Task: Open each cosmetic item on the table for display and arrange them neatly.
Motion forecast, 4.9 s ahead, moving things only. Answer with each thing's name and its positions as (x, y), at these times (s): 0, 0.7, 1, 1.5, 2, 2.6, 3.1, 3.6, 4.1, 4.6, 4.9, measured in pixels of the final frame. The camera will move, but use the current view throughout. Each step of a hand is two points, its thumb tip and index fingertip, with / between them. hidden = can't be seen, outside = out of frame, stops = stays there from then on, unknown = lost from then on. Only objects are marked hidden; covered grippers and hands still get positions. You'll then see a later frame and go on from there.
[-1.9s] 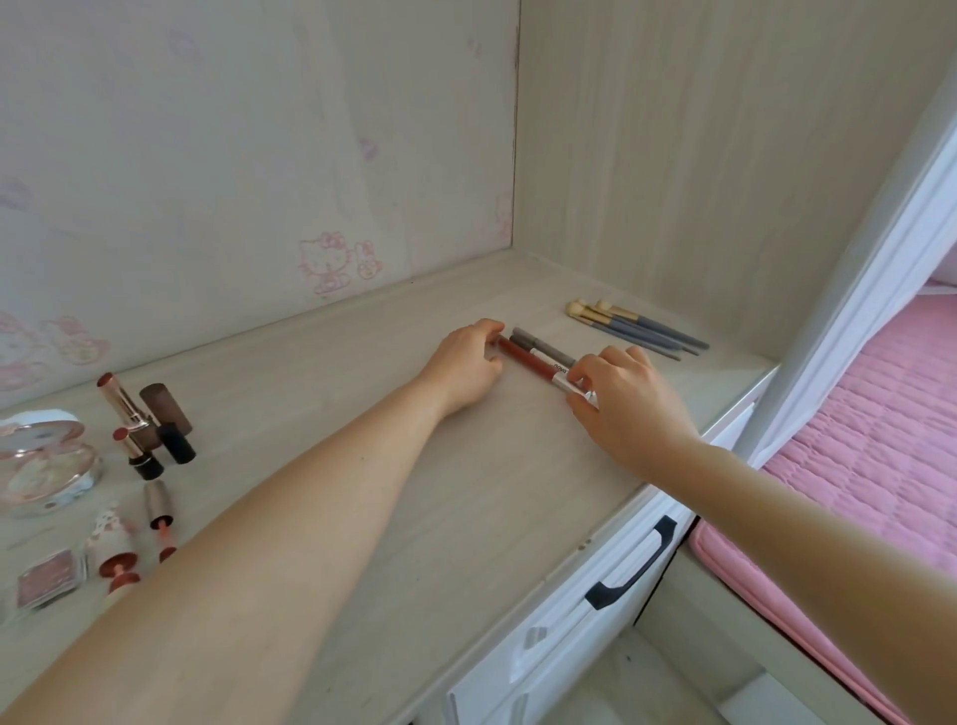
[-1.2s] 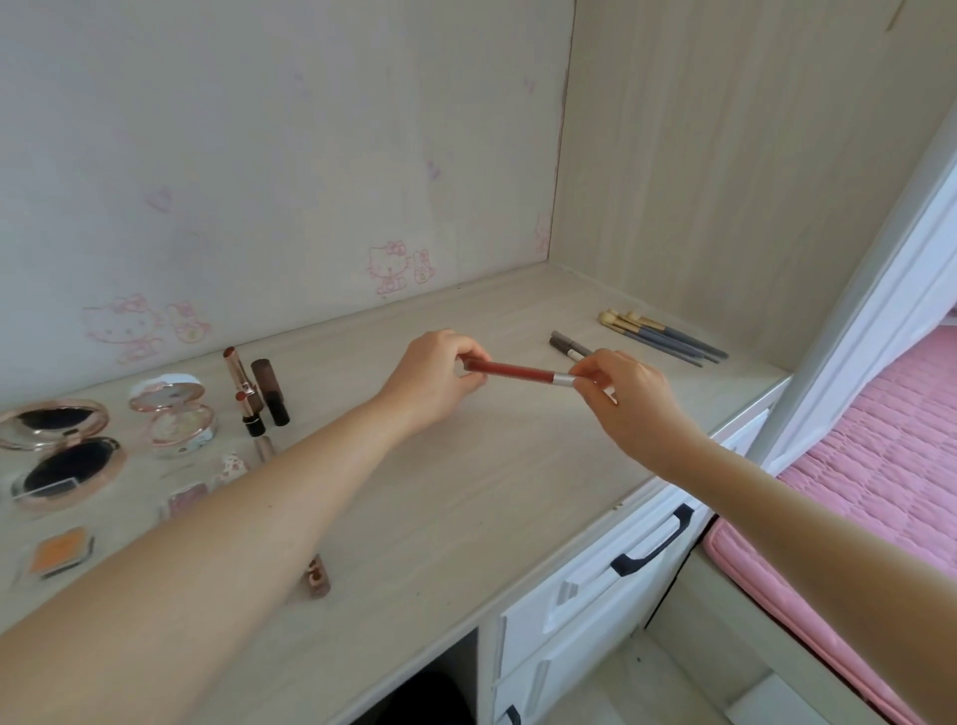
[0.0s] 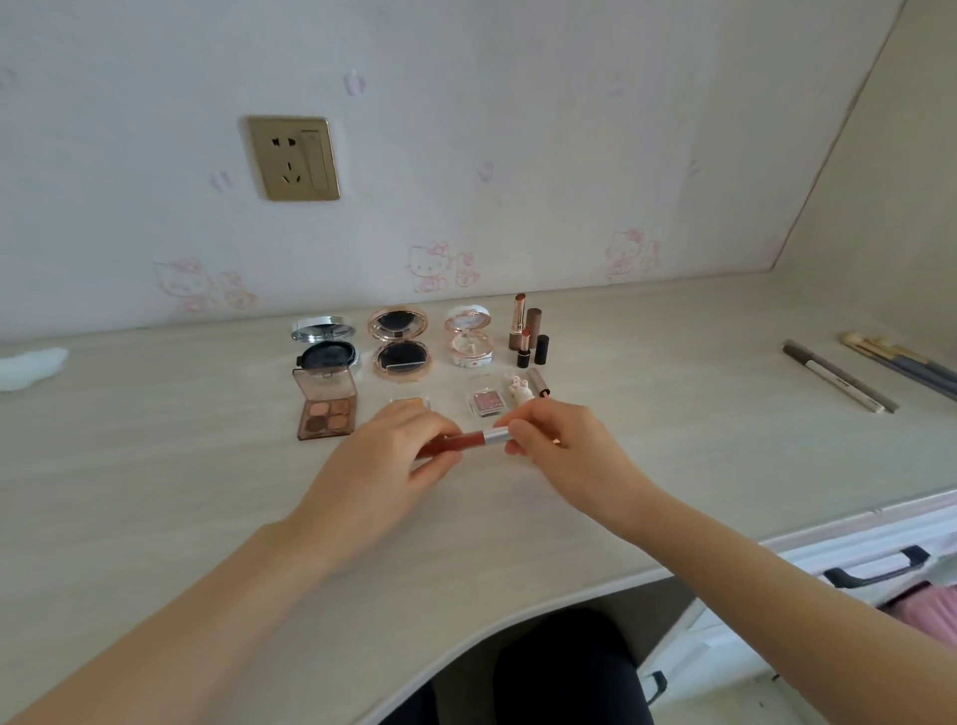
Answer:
red lip gloss with silver cap: (462, 441) (432, 450) (439, 464) (441, 462) (438, 460) (439, 462) (438, 461) (438, 459) (439, 448) (538, 437) (599, 437)
left hand: (457, 454)/(459, 439) (428, 456)/(427, 441) (435, 466)/(433, 449) (435, 465)/(441, 448) (433, 464)/(437, 443) (435, 466)/(437, 446) (433, 465)/(435, 442) (430, 461)/(432, 440) (430, 456)/(431, 432) (521, 476)/(544, 451) (621, 487)/(624, 459)
right hand: (511, 420)/(495, 429) (467, 438)/(459, 422) (472, 441)/(473, 478) (464, 455)/(450, 434) (468, 445)/(461, 425) (479, 453)/(464, 448) (472, 464)/(469, 443) (472, 442)/(473, 425) (501, 439)/(486, 425) (599, 393)/(575, 368) (639, 364)/(610, 346)

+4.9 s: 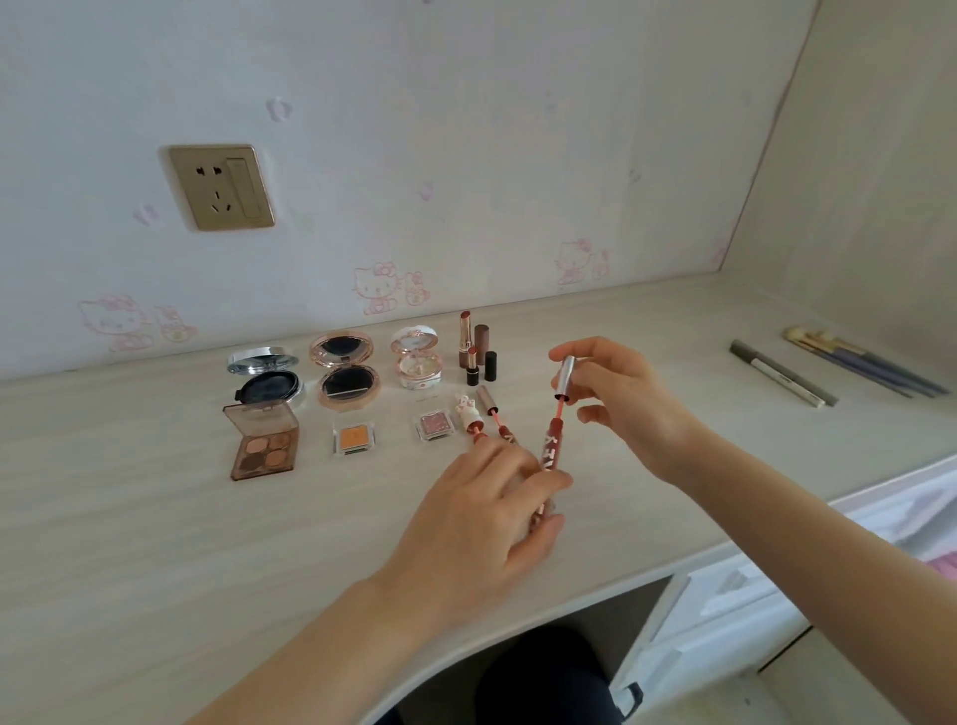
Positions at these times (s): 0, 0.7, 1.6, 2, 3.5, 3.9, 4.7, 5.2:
red lip gloss with silver cap: (550, 451) (560, 437) (528, 430) (527, 426) stops
white eyeliner pen: (778, 375) (778, 375) (778, 375) (778, 375) (779, 376) (771, 374) (628, 377) (442, 414)
dark eyeliner cap: (742, 353) (742, 353) (742, 353) (742, 353) (751, 352) (741, 351) (579, 358) (404, 393)
left hand: (559, 508)/(564, 477) (590, 507)/(575, 471) (575, 487)/(566, 479) (585, 496)/(570, 475) (739, 356)/(734, 337) (735, 356)/(734, 333) (568, 357)/(580, 351) (393, 398)/(409, 384)
right hand: (578, 377)/(547, 362) (545, 360)/(520, 355) (499, 382)/(494, 376) (531, 383)/(518, 374) (813, 388)/(806, 376) (810, 388)/(798, 378) (679, 393)/(660, 379) (504, 448)/(488, 437)

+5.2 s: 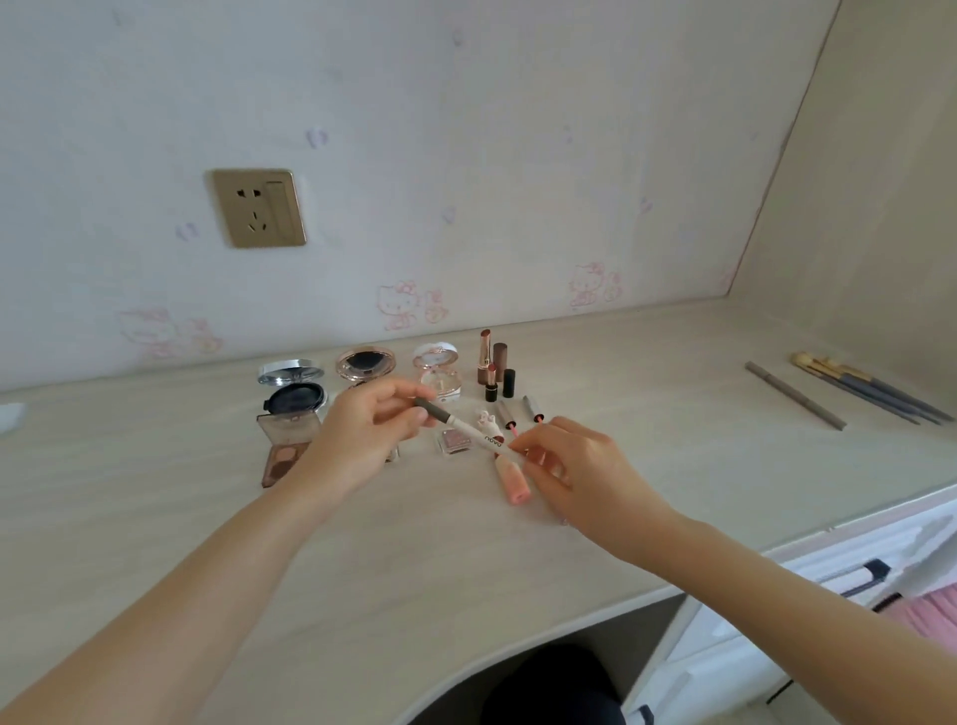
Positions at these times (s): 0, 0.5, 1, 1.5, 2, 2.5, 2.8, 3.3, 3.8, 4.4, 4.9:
white eyeliner pen: (467, 429) (397, 448) (390, 452) (395, 460) (387, 479) (414, 481) (408, 486) (396, 479) (463, 423) (582, 427) (607, 480)
dark eyeliner cap: (431, 408) (370, 408) (367, 412) (425, 443) (426, 475) (433, 479) (430, 482) (496, 457) (562, 428) (619, 417) (622, 437)
left hand: (421, 412)/(436, 399) (388, 435)/(397, 425) (392, 443)/(399, 434) (407, 458)/(413, 454) (423, 475)/(421, 471) (441, 475)/(405, 497) (441, 479)/(392, 501) (429, 475)/(394, 480) (446, 426)/(476, 415) (589, 427)/(601, 425) (612, 430)/(592, 437)
right hand: (526, 462)/(510, 452) (429, 497)/(420, 482) (432, 496)/(425, 480) (452, 451)/(443, 443) (443, 462)/(435, 481) (448, 471)/(436, 477) (451, 477)/(441, 474) (501, 465)/(489, 446) (564, 437)/(550, 406) (621, 424)/(612, 413) (614, 446)/(623, 445)

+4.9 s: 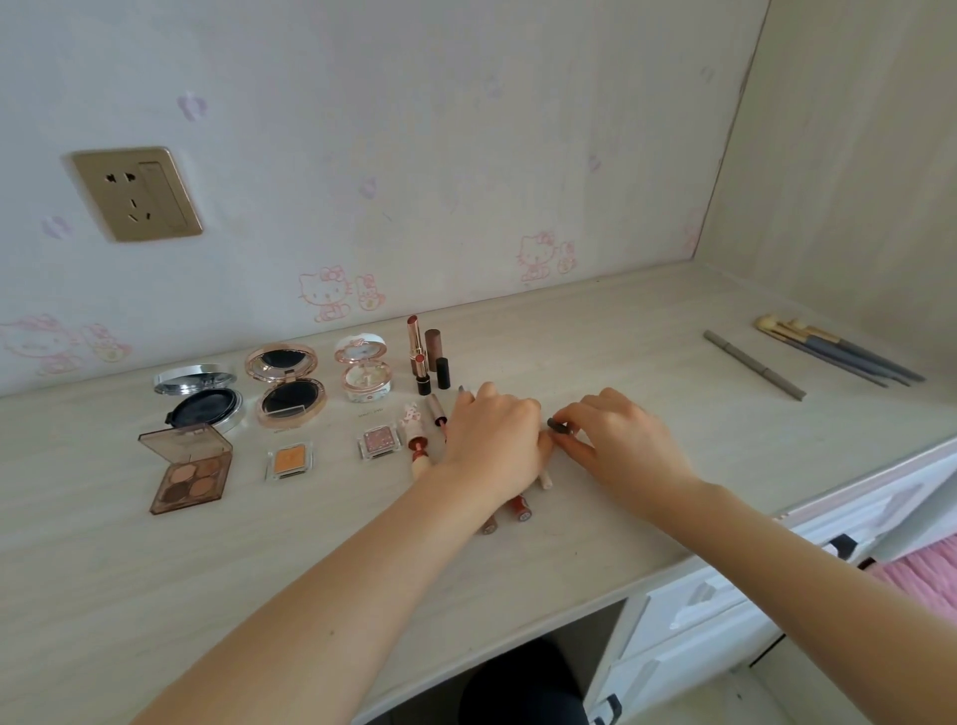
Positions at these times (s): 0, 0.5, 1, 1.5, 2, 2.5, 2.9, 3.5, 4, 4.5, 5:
white eyeliner pen: (543, 475) (499, 415) (505, 447) (505, 441) stops
dark eyeliner cap: (561, 426) (539, 430) (514, 435) (511, 431) (507, 428) (507, 428) (507, 428) (507, 428) (507, 428) hidden hidden
gray eyebrow pencil: (754, 365) (754, 365) (754, 365) (754, 365) (754, 365) (761, 371) (731, 362) (650, 376) (506, 388) (426, 380) (412, 433)
gray eyebrow pencil cap: hidden hidden hidden hidden hidden hidden hidden hidden hidden (408, 297) (457, 418)
left hand: (549, 419)/(530, 428) (548, 469)/(522, 432) (538, 456)/(509, 431) (570, 401)/(562, 380) (702, 371)/(697, 347) (704, 347)/(716, 325) (677, 344)/(680, 317) (595, 365)/(598, 354) (460, 349)/(464, 341) (430, 339)/(436, 341) (420, 438)/(430, 436)
right hand: (554, 436)/(564, 434) (552, 436)/(536, 425) (525, 438)/(511, 423) (615, 410)/(603, 383) (770, 384)/(760, 365) (789, 385)/(781, 375) (786, 388)/(775, 381) (727, 397)/(710, 384) (567, 445)/(552, 416) (449, 455)/(444, 439) (438, 416)/(430, 417)

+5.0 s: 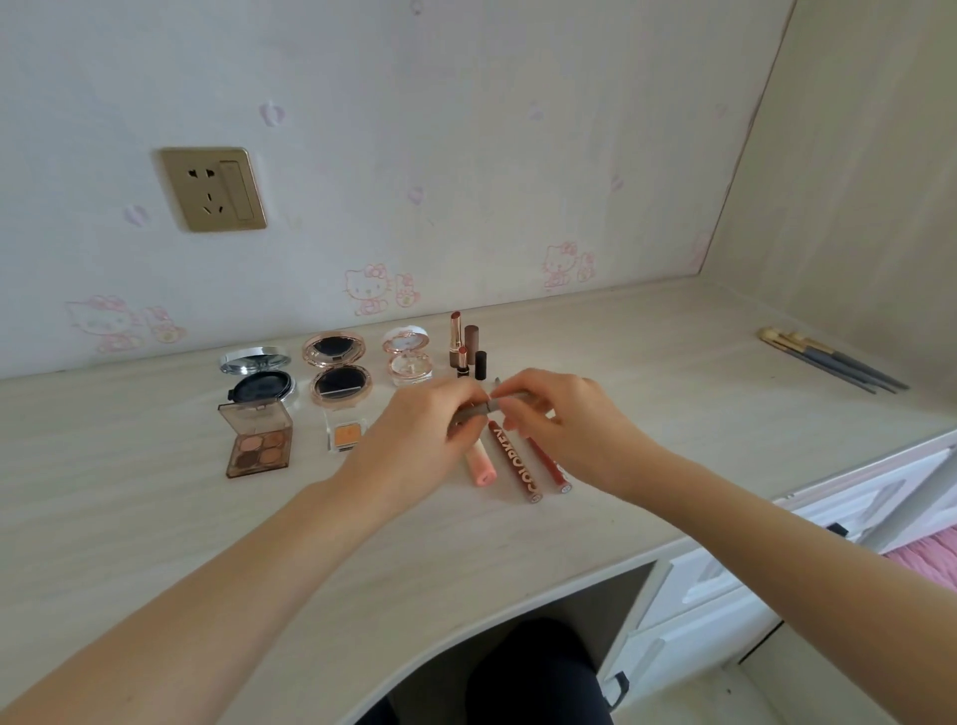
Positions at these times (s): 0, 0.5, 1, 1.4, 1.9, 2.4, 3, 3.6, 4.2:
gray eyebrow pencil: (476, 410) (483, 442) (455, 434) (465, 426) (550, 422) (597, 463) (580, 397) (579, 438) (559, 437)
gray eyebrow pencil cap: (516, 398) (492, 444) (527, 432) (549, 399) (595, 382) (624, 416) (621, 425) (587, 424) (560, 420)
left hand: (482, 414)/(491, 413) (487, 447)/(475, 437) (448, 434)/(451, 436) (483, 407)/(489, 396) (572, 388)/(548, 355) (612, 401)/(598, 376) (645, 445)/(619, 422) (618, 462)/(603, 429) (603, 462)/(582, 427)
right hand: (502, 395)/(491, 396) (500, 444)/(492, 444) (521, 435)/(507, 427) (546, 415)/(545, 407) (591, 389)/(588, 368) (623, 415)/(621, 411) (637, 439)/(624, 421) (601, 428)/(588, 415) (576, 430)/(562, 417)

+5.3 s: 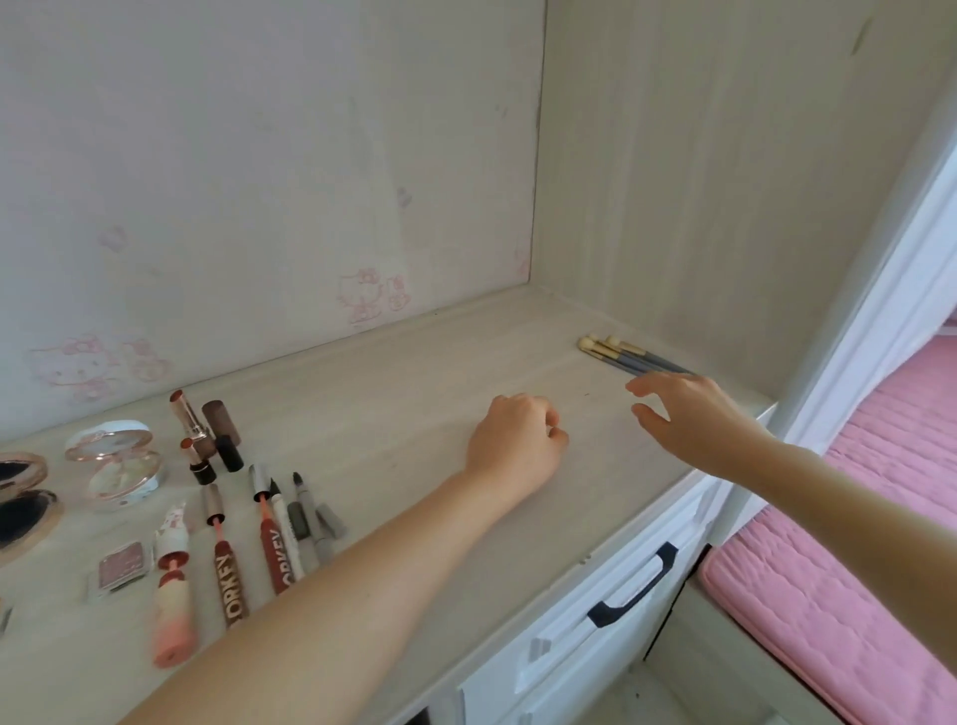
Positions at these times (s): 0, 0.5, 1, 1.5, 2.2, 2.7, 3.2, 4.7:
larger bunch of gray makeup brushes: (646, 356) (646, 356) (653, 363) (662, 350) (636, 352) (628, 345) (622, 348) (229, 597)
smaller bunch of gray makeup brushes: (621, 362) (621, 362) (621, 362) (621, 362) (604, 384) (569, 347) (542, 340) outside
left hand: (551, 425)/(555, 420) (613, 361)/(593, 364) (628, 354)/(577, 348) (577, 363)/(562, 357) (595, 361)/(565, 351) (563, 359)/(545, 357) (539, 351)/(530, 363) (16, 564)/(30, 611)
right hand: (635, 403)/(627, 383) (680, 348)/(670, 344) (657, 369)/(652, 356) (658, 361)/(667, 364) (632, 359)/(645, 367) (626, 349)/(645, 357) (627, 360)/(636, 363) (225, 565)/(200, 575)

